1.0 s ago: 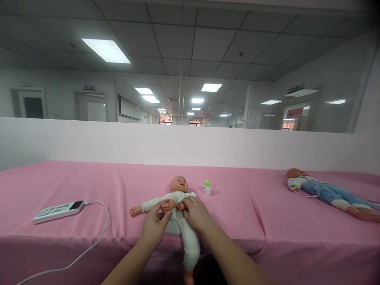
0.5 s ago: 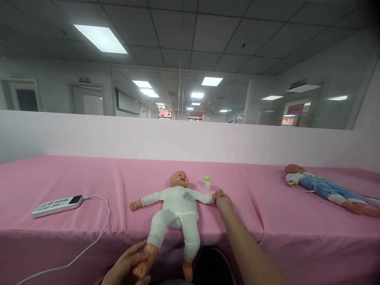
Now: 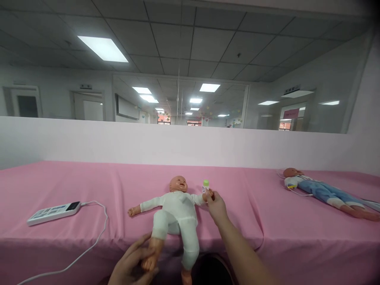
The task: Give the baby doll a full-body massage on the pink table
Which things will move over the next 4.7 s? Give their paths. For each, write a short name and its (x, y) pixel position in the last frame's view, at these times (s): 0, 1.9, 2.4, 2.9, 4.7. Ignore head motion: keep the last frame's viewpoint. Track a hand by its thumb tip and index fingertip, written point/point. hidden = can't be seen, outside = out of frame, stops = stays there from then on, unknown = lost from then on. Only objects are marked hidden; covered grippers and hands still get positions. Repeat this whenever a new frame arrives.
left hand: (156, 265)/(156, 253) (180, 227)/(178, 214) unknown
right hand: (206, 193)/(206, 193) (185, 212)/(181, 209) (211, 192)/(210, 194) (206, 195)/(206, 195) (188, 212)/(183, 208)

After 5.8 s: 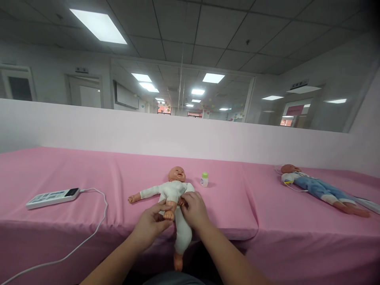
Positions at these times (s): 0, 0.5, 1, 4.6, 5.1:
right hand: (185, 203)/(181, 199) (202, 197)/(201, 194) (201, 190)/(201, 188) unknown

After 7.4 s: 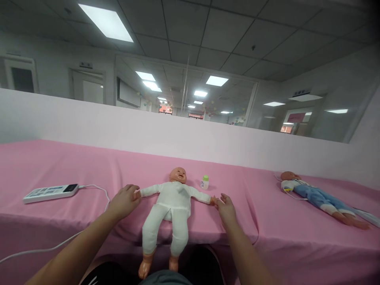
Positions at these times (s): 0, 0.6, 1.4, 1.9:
right hand: (216, 199)/(220, 195) (194, 254)/(197, 260) (178, 272)/(176, 260) (169, 277)/(172, 265)

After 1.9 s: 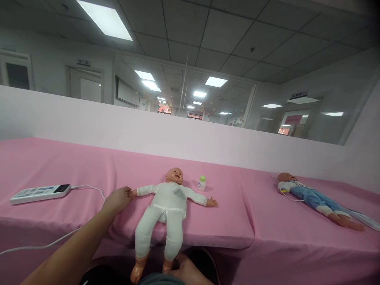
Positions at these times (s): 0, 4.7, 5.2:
left hand: (133, 194)/(131, 194) (172, 195)/(173, 194) (159, 188)/(160, 191)
right hand: (163, 280)/(166, 267) (194, 224)/(186, 235) (189, 235)/(185, 245)

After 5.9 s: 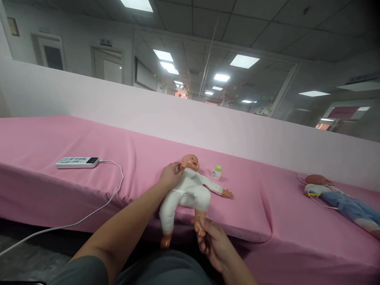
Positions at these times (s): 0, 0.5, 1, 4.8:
baby doll in white onesie: (187, 188) (184, 188) (186, 185) (181, 172)
left hand: (183, 171)/(182, 167) (179, 174)/(179, 169) (162, 164)/(160, 166) unknown
right hand: (200, 219)/(194, 229) (194, 197)/(189, 206) (195, 246)/(190, 242) (177, 187)/(183, 171)

